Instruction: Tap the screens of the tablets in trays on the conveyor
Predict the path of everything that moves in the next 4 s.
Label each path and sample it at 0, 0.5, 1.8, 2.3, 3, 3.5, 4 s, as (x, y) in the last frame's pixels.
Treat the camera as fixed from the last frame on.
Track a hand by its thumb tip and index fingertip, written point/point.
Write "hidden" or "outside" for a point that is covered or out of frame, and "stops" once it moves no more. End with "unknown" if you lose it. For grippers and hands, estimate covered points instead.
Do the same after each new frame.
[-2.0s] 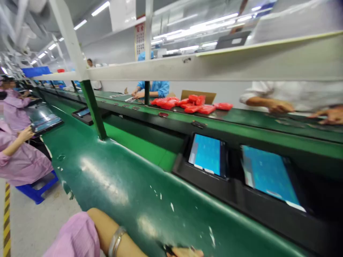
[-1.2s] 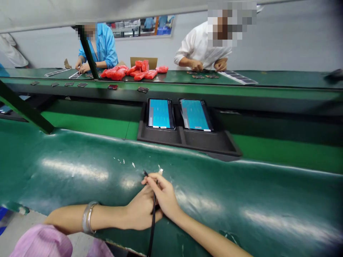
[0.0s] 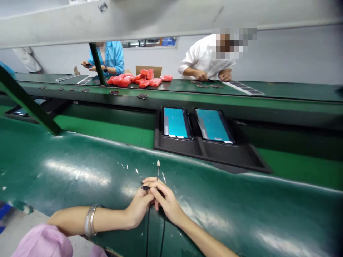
black cables with plugs: (160, 194) (156, 187) (154, 183) (154, 184) (150, 187) (153, 199) (153, 208)
left hand: (160, 190)/(158, 197) (160, 193)/(155, 192) (158, 185)/(153, 188) (157, 184)/(156, 190) (159, 183)/(156, 192) (145, 208)/(145, 219) (157, 203)/(152, 217)
right hand: (151, 187)/(145, 189) (153, 184)/(149, 187) (153, 184)/(147, 179) (152, 184)/(147, 179) (153, 183)/(147, 178) (157, 181)/(150, 185) (152, 203)/(140, 208)

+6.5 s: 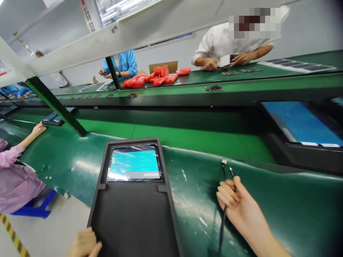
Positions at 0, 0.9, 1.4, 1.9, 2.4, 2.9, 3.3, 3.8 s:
black cables with plugs: (227, 196) (223, 187) (221, 192) stops
left hand: (97, 236)/(95, 254) (111, 149)/(115, 144) (110, 149)/(114, 145) (110, 150)/(114, 146) (110, 150)/(114, 147) (110, 151)/(114, 147) (110, 151)/(114, 148) (108, 153)/(112, 146)
right hand: (231, 176)/(236, 188) (220, 174)/(226, 186) (215, 175)/(223, 187) unknown

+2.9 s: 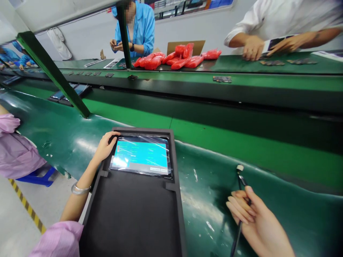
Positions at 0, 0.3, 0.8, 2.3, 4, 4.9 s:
black cables with plugs: (244, 203) (244, 203) (244, 203) (256, 195) (198, 176) hidden
black foam tray with one tablet: (137, 194) (137, 194) (137, 194) (156, 119) (164, 114) (164, 114)
left hand: (116, 138)/(120, 134) (116, 137)/(120, 135) (113, 140)/(118, 133) (171, 134)/(166, 139) (187, 204)/(195, 192) (185, 201)/(191, 190)
right hand: (242, 185)/(242, 199) (244, 185)/(244, 199) (243, 184)/(244, 199) (257, 191)/(246, 202) (201, 180)/(193, 167) unknown

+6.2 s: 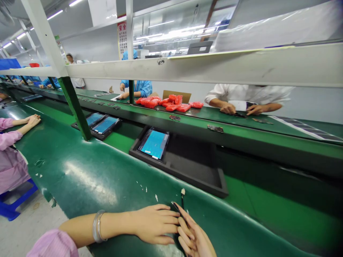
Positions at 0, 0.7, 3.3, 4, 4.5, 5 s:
black cables with plugs: (181, 218) (181, 218) (188, 224) (190, 228) (190, 229) (190, 231)
left hand: (175, 247)/(182, 233) (175, 247)/(181, 232) (139, 135)/(138, 130) (146, 136)/(144, 133) (152, 138)/(151, 134) (156, 140)/(154, 137)
right hand: (188, 215)/(177, 206) (188, 217)/(176, 210) (192, 225)/(185, 231) (192, 227)/(186, 233) stops

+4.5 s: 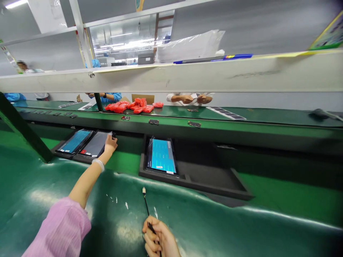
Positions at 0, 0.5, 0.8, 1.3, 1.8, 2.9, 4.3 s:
left hand: (121, 143)/(119, 139) (124, 144)/(122, 141) (125, 146)/(122, 143) (113, 144)/(111, 139) (114, 138)/(111, 135) (93, 156)/(94, 149) outside/(158, 233)
right hand: (152, 223)/(147, 231) (152, 223)/(147, 230) (152, 224)/(146, 231) (151, 224)/(144, 230) (150, 226)/(144, 232) (146, 226)/(140, 233) (143, 223)/(140, 217)

